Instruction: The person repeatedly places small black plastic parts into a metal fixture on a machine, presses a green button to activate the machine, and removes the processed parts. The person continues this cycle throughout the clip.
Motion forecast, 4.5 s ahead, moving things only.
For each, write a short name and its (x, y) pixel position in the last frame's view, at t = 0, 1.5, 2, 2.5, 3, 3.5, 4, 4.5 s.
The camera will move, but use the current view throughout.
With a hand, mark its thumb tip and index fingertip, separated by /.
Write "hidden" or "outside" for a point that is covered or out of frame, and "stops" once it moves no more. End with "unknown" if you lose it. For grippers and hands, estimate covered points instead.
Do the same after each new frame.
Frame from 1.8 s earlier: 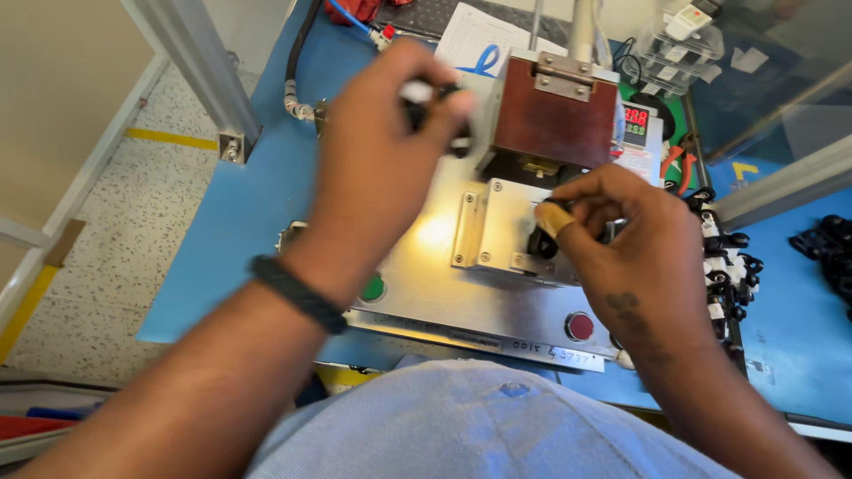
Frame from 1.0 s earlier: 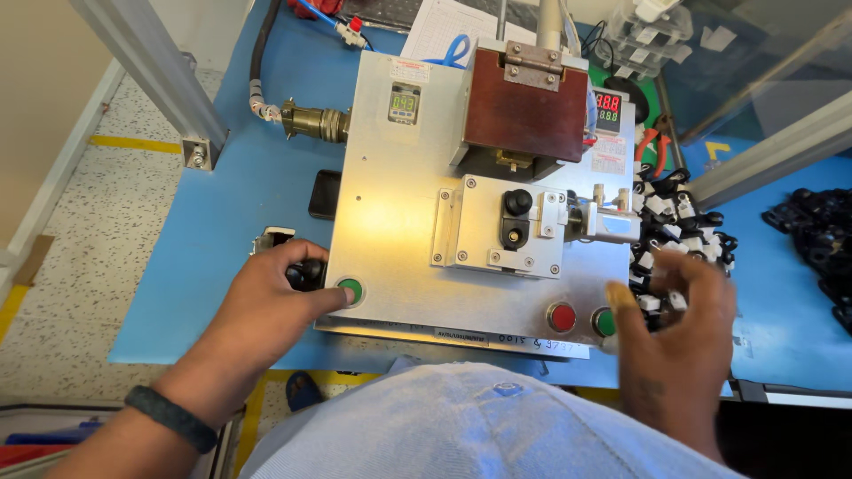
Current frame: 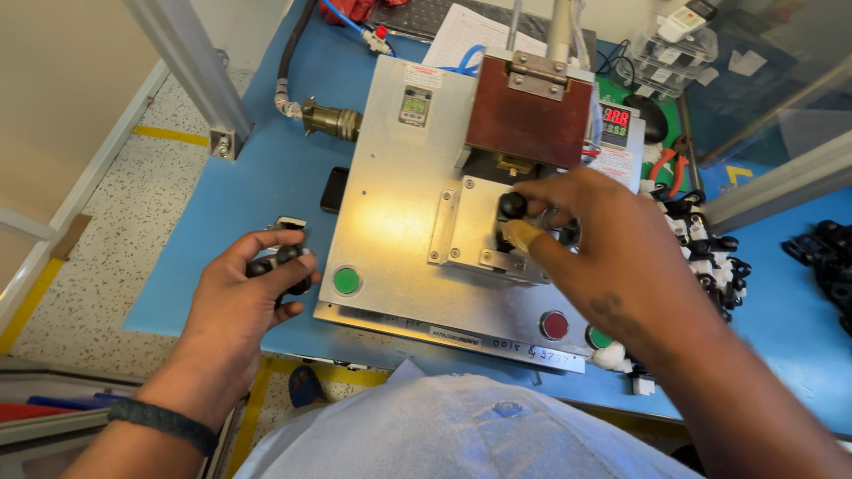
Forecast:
bunch of black plastic parts: (280, 266) (308, 256) (310, 257) (312, 259) (426, 197) (497, 164) (276, 248) (299, 260)
small black plastic part: (510, 221) (510, 224) (510, 224) (510, 224) (510, 224) (516, 201) hidden hidden
small black plastic part: hidden hidden hidden hidden (688, 273) (574, 219) (525, 228) (505, 224)
left hand: (306, 260)/(302, 245) (354, 281)/(343, 267) (355, 281)/(343, 273) (353, 279)/(340, 271) (475, 210)/(461, 186) (527, 186)/(521, 161) (320, 252)/(317, 243) (350, 280)/(322, 269)
right hand: (529, 241)/(526, 194) (599, 282)/(632, 271) (597, 334)/(599, 328) (608, 323)/(602, 317) (692, 279)/(698, 256) (591, 217)/(588, 177) (508, 210)/(507, 184) (599, 331)/(623, 316)

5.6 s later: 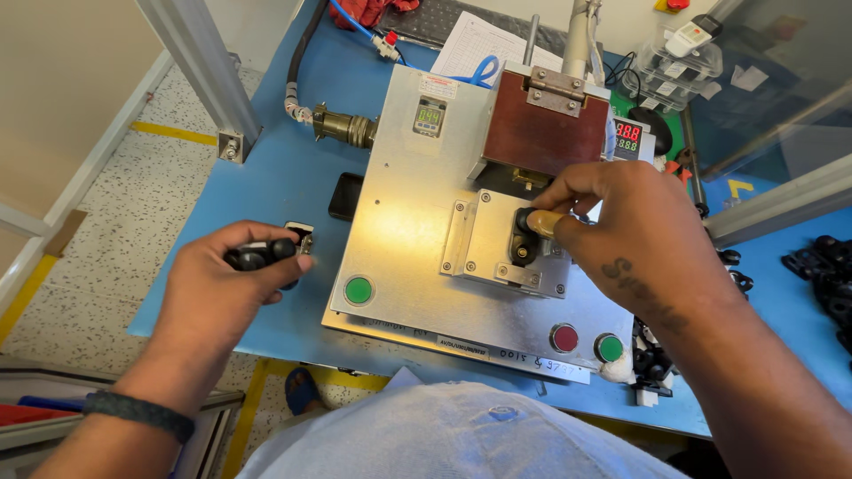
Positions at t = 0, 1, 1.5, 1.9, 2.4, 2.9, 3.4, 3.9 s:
bunch of black plastic parts: (261, 254) (297, 254) (312, 261) (314, 264) (314, 264) (509, 218) (446, 168) (270, 275)
small black plastic part: (524, 237) (525, 239) (521, 237) (521, 237) (521, 237) (520, 247) (484, 200) (308, 291)
small black plastic part: hidden hidden hidden hidden hidden (631, 288) (542, 235) (507, 238)
left hand: (307, 261)/(298, 250) (339, 267)/(335, 256) (356, 287)/(338, 271) (363, 291)/(342, 276) (358, 286)/(334, 279) (542, 242)/(523, 210) (488, 185)/(471, 166) (309, 281)/(307, 268)
right hand: (535, 224)/(542, 209) (540, 212)/(536, 201) (603, 334)/(619, 326) (604, 347)/(612, 336) (603, 338)/(605, 342) (618, 293)/(622, 272) (562, 240)/(552, 209) (500, 232)/(504, 208)

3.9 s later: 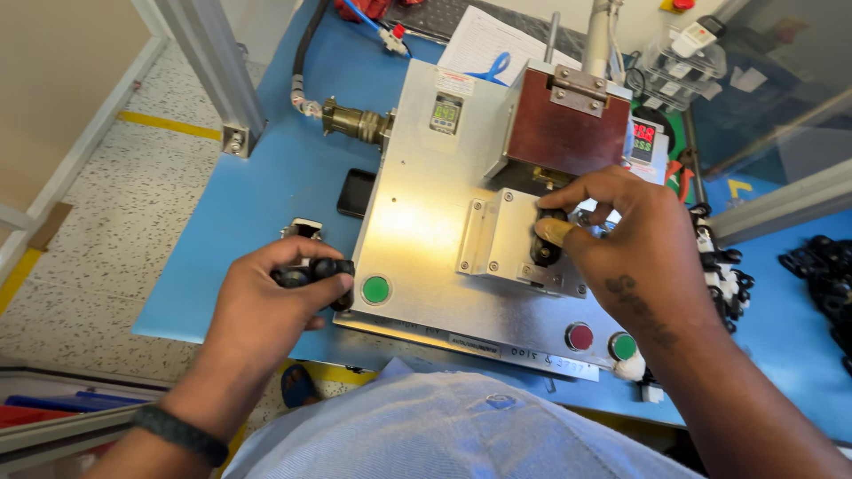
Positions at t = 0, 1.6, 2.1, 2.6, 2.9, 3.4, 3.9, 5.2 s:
right hand: (543, 231)/(547, 207) (565, 233)/(564, 213) (560, 232)/(557, 213) (561, 228)/(566, 213) (600, 245)/(612, 231) (626, 350)/(626, 349) (624, 344)/(626, 338) (672, 305)/(700, 288)

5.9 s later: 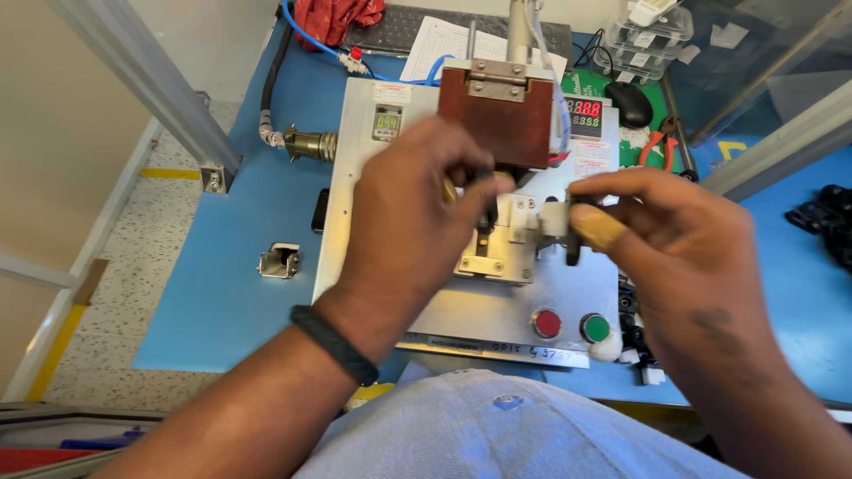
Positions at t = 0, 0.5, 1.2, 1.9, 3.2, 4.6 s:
small black plastic part: (485, 202) (251, 298) (308, 278) (302, 294) stops
small black plastic part: (574, 229) (477, 224) (485, 224) (485, 224) (500, 227) (467, 223)
left hand: (498, 188)/(472, 167) (253, 266)/(261, 263) (345, 272)/(339, 286) (345, 293)/(341, 284) (346, 296)/(339, 287) (345, 295)/(330, 284)
right hand: (583, 230)/(576, 201) (460, 213)/(462, 193) (600, 333)/(604, 324) (521, 236)/(532, 190) (492, 210)/(500, 201) (628, 323)/(626, 314)

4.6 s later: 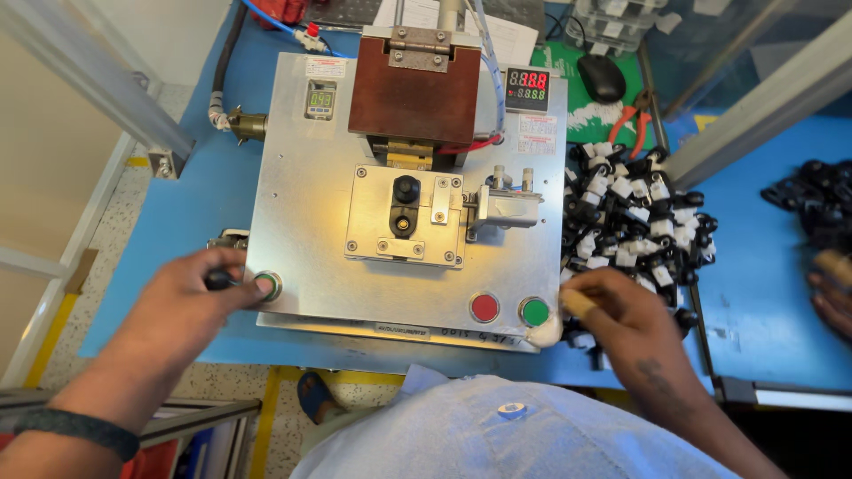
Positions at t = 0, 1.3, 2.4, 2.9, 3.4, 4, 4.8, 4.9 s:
small black plastic part: (221, 279) (169, 240) (215, 271) (210, 279) (181, 280) (207, 268) (219, 270) (218, 268)
small black plastic part: (405, 206) (251, 245) hidden hidden hidden hidden hidden hidden
small black plastic part: hidden (431, 207) (414, 211) (413, 204) (419, 210) (407, 207) (394, 207) (394, 207)
left hand: (268, 282)/(257, 271) (197, 221)/(206, 220) (265, 280)/(258, 278) (247, 287)/(253, 277) (222, 268)/(235, 272) (252, 276)/(250, 278) (269, 286)/(260, 283) (268, 286)/(258, 284)
right hand: (568, 309)/(569, 299) (370, 189)/(373, 167) (537, 316)/(546, 302) (389, 192)/(399, 170) (398, 190)/(403, 174) (393, 187)/(396, 178) (531, 314)/(536, 309) (528, 316)/(533, 307)

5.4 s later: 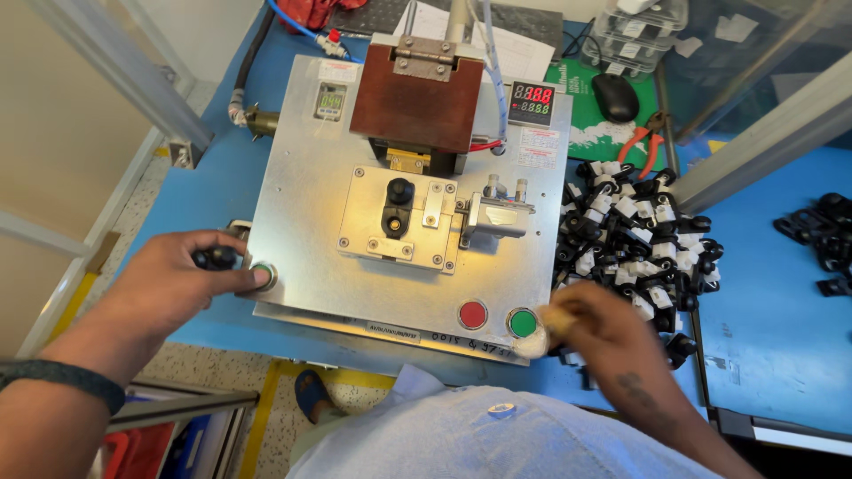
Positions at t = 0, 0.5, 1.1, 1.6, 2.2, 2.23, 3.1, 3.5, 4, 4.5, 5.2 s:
small black plastic part: (216, 258) (322, 183) (222, 112) (203, 248) (216, 251) (216, 252) (151, 282) (174, 274) (202, 262) (222, 262) (221, 265)
small black plastic part: (397, 208) (397, 208) (266, 140) hidden hidden hidden hidden hidden hidden hidden hidden
small black plastic part: hidden (684, 344) (440, 223) (440, 219) (423, 216) (423, 216) (423, 211) (419, 210) (402, 210) (397, 217) (397, 217)
left hand: (264, 271)/(252, 266) (373, 204)/(359, 180) (266, 122)/(253, 110) (249, 261)/(242, 248) (261, 280)/(246, 259) (261, 281)/(244, 259) (185, 263)/(190, 266) (212, 274)/(218, 270) (244, 276)/(233, 274) (261, 283)/(245, 269) (273, 282)/(250, 283)
right hand: (555, 315)/(561, 310) (683, 328)/(694, 325) (381, 184)/(395, 176) (372, 187)/(374, 180) (534, 326)/(543, 321) (536, 326)/(545, 323) (399, 197)/(390, 175) (393, 191)/(390, 174) (376, 188)/(383, 170) (524, 322)/(541, 318) (528, 333)/(535, 324)

